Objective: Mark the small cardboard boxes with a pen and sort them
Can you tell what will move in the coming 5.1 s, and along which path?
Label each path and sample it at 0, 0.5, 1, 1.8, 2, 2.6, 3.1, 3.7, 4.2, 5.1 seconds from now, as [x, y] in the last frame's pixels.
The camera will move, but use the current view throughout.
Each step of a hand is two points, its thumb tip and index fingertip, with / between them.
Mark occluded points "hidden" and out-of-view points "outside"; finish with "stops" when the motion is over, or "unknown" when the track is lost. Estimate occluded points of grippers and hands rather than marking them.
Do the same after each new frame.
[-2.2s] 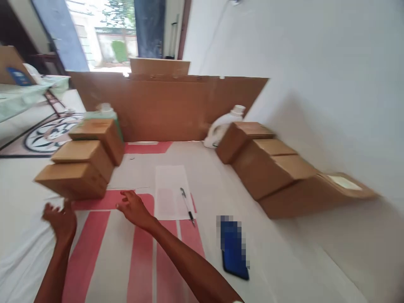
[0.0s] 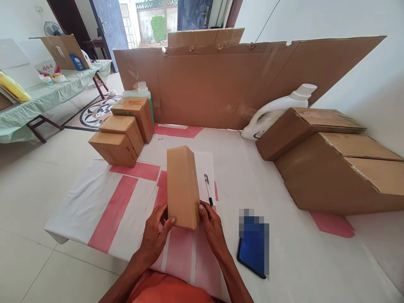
small cardboard box with white label: [182, 187] [172, 189] [167, 192] [151, 189] [158, 194] [194, 258] [195, 249] [186, 239] [186, 260] [185, 244]
left hand: [173, 216]/[173, 203] [156, 209]/[148, 190] unknown
right hand: [200, 204]/[192, 200] [198, 207]/[191, 200] [197, 213]/[185, 203] [170, 194]/[172, 175] [162, 210]/[179, 182] [197, 196]/[197, 188] [190, 194]/[190, 194] [189, 193]/[189, 194] [194, 198]/[194, 198] [208, 193]/[214, 199]

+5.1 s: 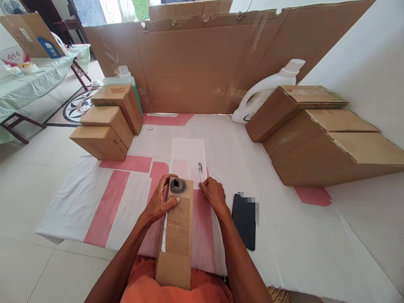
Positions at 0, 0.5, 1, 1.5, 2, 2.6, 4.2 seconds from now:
small cardboard box with white label: [176, 233] [179, 247] [177, 248] [178, 245] [177, 240] [178, 237] [166, 246]
black and clear pen: [201, 175] [222, 205] [221, 205] [231, 190] [209, 184] [207, 195] [207, 195]
black smartphone: [244, 221] [244, 221] [244, 221] [244, 221] [244, 221] [243, 218] [186, 210]
left hand: [181, 198]/[177, 178] [190, 207]/[184, 181] [189, 209]/[184, 182] [188, 208]/[183, 181] [182, 202]/[176, 179] [185, 201]/[179, 179] [164, 189]/[168, 180]
right hand: [200, 180]/[207, 185] [200, 193]/[193, 189] [192, 195]/[188, 196] [204, 180]/[202, 181] [207, 194]/[210, 202] [232, 221]/[250, 224] [210, 195]/[177, 202]

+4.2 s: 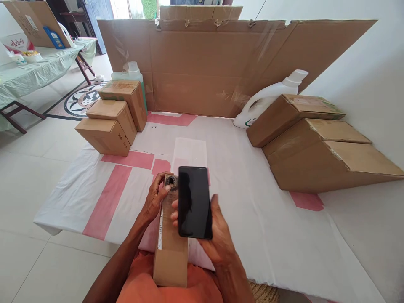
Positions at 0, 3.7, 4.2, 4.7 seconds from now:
small cardboard box with white label: [170, 237] [91, 143] stops
plain cardboard box with torn corner: [338, 167] [338, 167] [304, 162] [289, 147]
black smartphone: [194, 202] [233, 207] stops
left hand: [169, 184]/[172, 176] [169, 173]/[151, 157] [252, 167]/[240, 158] [251, 143]/[247, 138]
right hand: [214, 191]/[181, 196] [380, 193]/[360, 188] [372, 185]/[319, 179] unknown

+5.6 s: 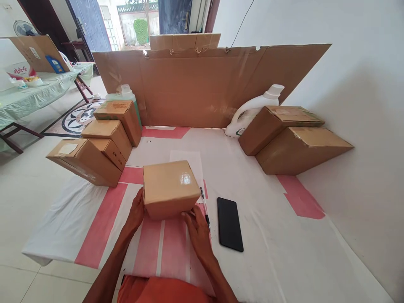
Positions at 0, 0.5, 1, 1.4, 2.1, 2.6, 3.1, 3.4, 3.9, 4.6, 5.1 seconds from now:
plain cardboard box with torn corner: [170, 189] [166, 192] [167, 197] [181, 205] [197, 247] [183, 260] [202, 265] [198, 270] [192, 274] [194, 274] [199, 277]
black and clear pen: [205, 209] [205, 209] [205, 209] [205, 209] [205, 209] [205, 209] [205, 209] [203, 200] [252, 249] [233, 251] [249, 237]
left hand: [148, 192]/[151, 186] [146, 204]/[149, 198] [142, 207]/[149, 198] [145, 206]/[151, 183] [178, 224]/[180, 200] [169, 231]/[167, 217] [182, 223]/[179, 221] [176, 221]/[179, 220] [175, 230]/[180, 217] [187, 263]/[182, 218] [187, 262]/[183, 218]
right hand: [186, 211]/[185, 201] [194, 211]/[188, 203] [185, 213]/[188, 195] [194, 219]/[193, 204] [192, 215]/[205, 199] [173, 232]/[187, 215] [215, 203]/[213, 204] [206, 207]/[209, 213] [228, 234]/[213, 225] [201, 246]/[192, 243] [219, 224]/[212, 229]

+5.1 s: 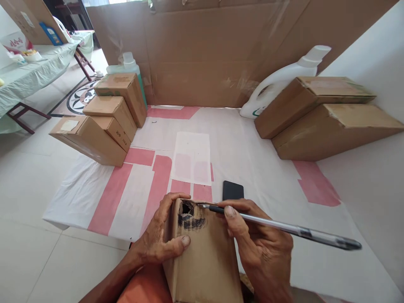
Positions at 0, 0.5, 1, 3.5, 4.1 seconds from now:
black and clear pen: [278, 226] [204, 181] [200, 183] stops
black smartphone: [233, 192] [233, 192] [237, 202] [250, 268] [248, 213]
left hand: [191, 239]/[187, 198] [186, 230]/[179, 198] [186, 231]/[181, 196] unknown
right hand: [228, 206]/[220, 211] [204, 188]/[205, 189] [224, 209]/[239, 207] [267, 232]/[203, 242] [258, 203]/[252, 218]

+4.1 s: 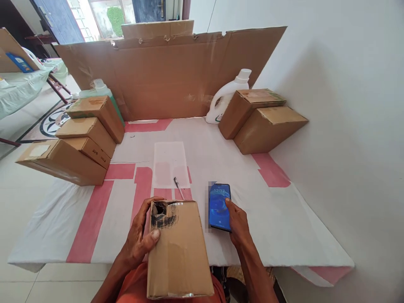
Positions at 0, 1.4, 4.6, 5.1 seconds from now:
plain cardboard box with torn corner: [179, 248] [143, 194] hidden [57, 199]
taped brown cardboard box: [268, 130] [268, 130] [267, 125] [168, 143]
left hand: [159, 230]/[162, 202] [108, 223]/[114, 206] [232, 123]/[231, 126] [144, 165]/[149, 159]
right hand: [225, 195]/[225, 211] [160, 205]/[161, 182] [292, 140]/[268, 140] [184, 165]/[184, 156]

